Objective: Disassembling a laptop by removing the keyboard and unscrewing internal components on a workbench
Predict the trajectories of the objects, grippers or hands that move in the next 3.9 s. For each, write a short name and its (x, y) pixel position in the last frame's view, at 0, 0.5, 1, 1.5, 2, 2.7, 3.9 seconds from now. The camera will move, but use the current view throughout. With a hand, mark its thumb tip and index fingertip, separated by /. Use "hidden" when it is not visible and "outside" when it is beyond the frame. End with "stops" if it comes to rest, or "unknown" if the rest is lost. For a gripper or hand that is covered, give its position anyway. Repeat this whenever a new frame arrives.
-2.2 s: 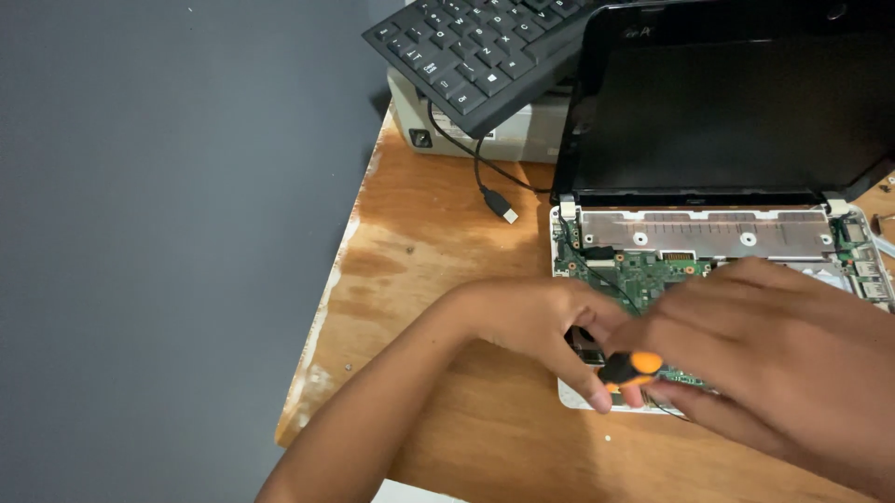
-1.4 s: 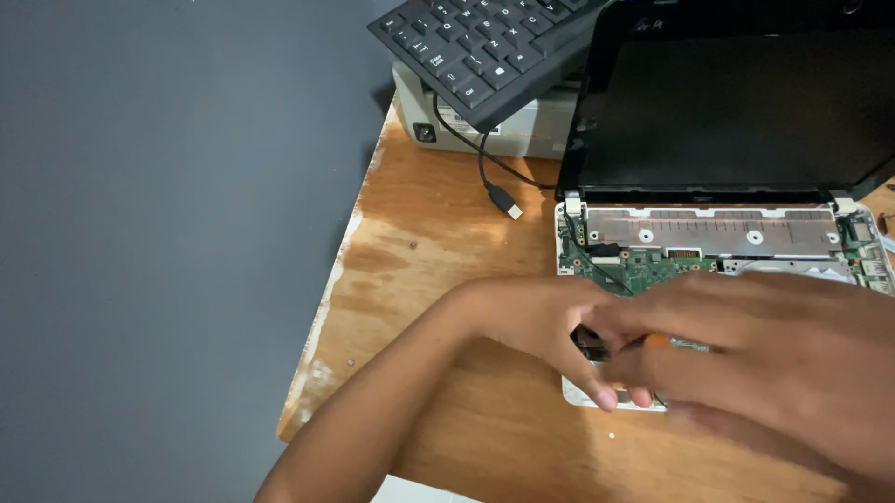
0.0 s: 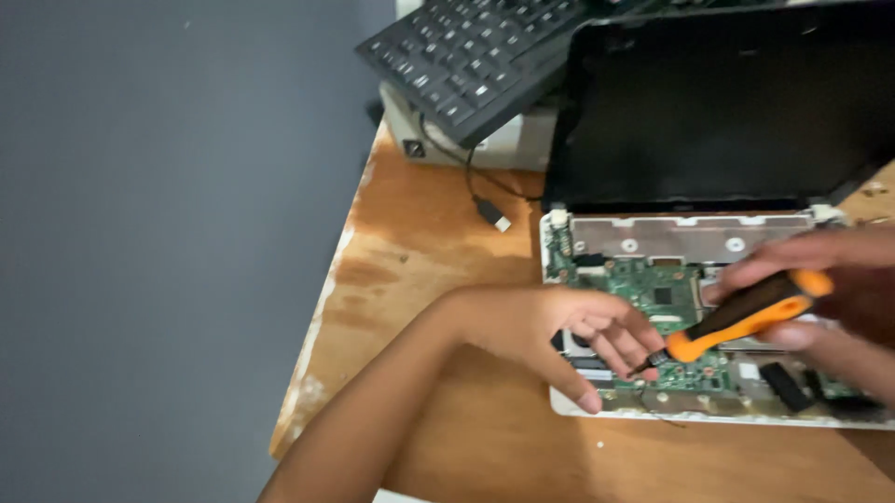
orange and black screwdriver: (734, 319) (876, 256) outside outside outside outside outside
left hand: (592, 410)/(658, 353) (591, 350)/(651, 323) (604, 354)/(650, 330) (617, 366)/(657, 338) (616, 370)/(657, 338) (612, 374)/(658, 339) (663, 374)/(691, 337)

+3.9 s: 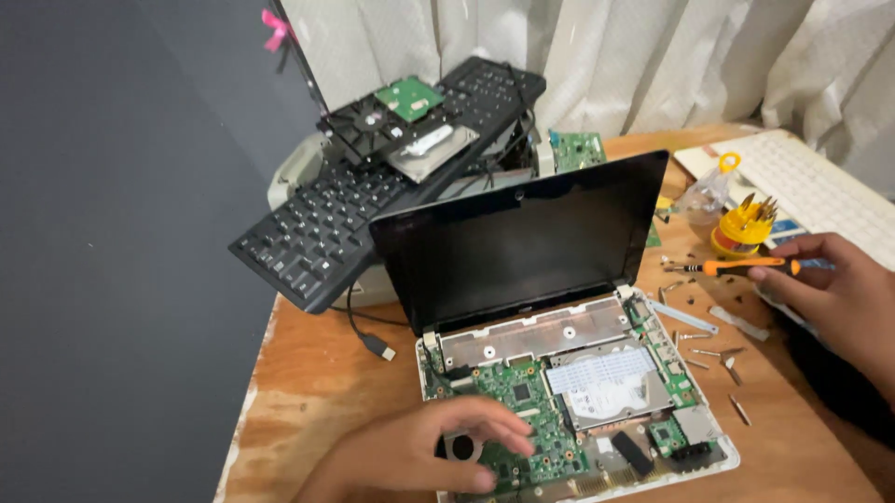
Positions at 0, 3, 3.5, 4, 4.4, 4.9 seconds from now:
orange and black screwdriver: (741, 265) hidden hidden (785, 342) (791, 231) (767, 234)
small wireless card with white label: hidden hidden hidden (689, 387) (734, 257) (718, 253)
left hand: (495, 475)/(529, 430) (483, 470)/(473, 486) (504, 494)/(501, 489) (674, 380)/(684, 352) (536, 378)/(557, 362) (439, 357)/(465, 339)

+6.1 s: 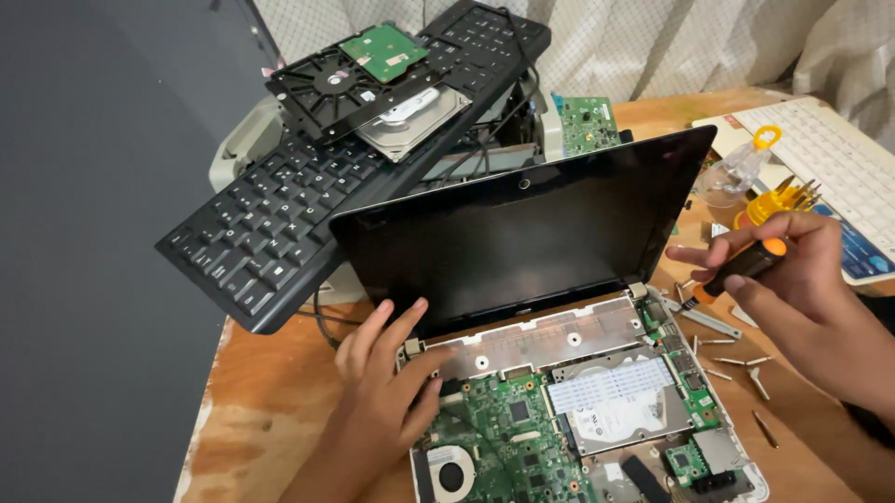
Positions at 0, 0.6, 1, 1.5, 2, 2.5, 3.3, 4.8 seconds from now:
orange and black screwdriver: (736, 271) (715, 270) (714, 270) (708, 277) (680, 290) (715, 288) (724, 276) (682, 285)
left hand: (434, 377)/(449, 359) (434, 379)/(451, 359) (434, 380)/(451, 360) (433, 380)/(452, 360) (445, 379)/(469, 364) (622, 326)/(641, 320) stops
right hand: (738, 280)/(763, 249) (710, 289)/(726, 239) (708, 289)/(727, 245) (703, 297)/(716, 248) (687, 311)/(667, 280) (718, 311)/(705, 279) (723, 296)/(749, 246) (689, 287)/(682, 247)

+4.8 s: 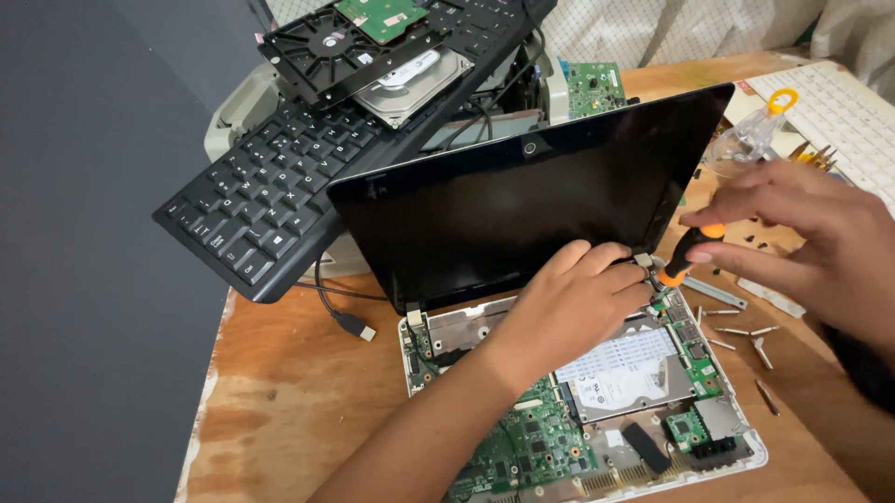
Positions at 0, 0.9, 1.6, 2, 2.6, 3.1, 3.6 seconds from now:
left hand: (618, 299)/(642, 292) (624, 298)/(639, 295) (680, 285)/(695, 217) (688, 296)/(668, 264) (695, 286)/(658, 258) (682, 290)/(676, 249) (695, 294)/(683, 254)
right hand: (695, 257)/(689, 215) (713, 266)/(683, 228) (717, 266)/(684, 228) (708, 286)/(671, 247) (709, 271)/(675, 238) (716, 269)/(674, 234) (721, 270)/(698, 230)

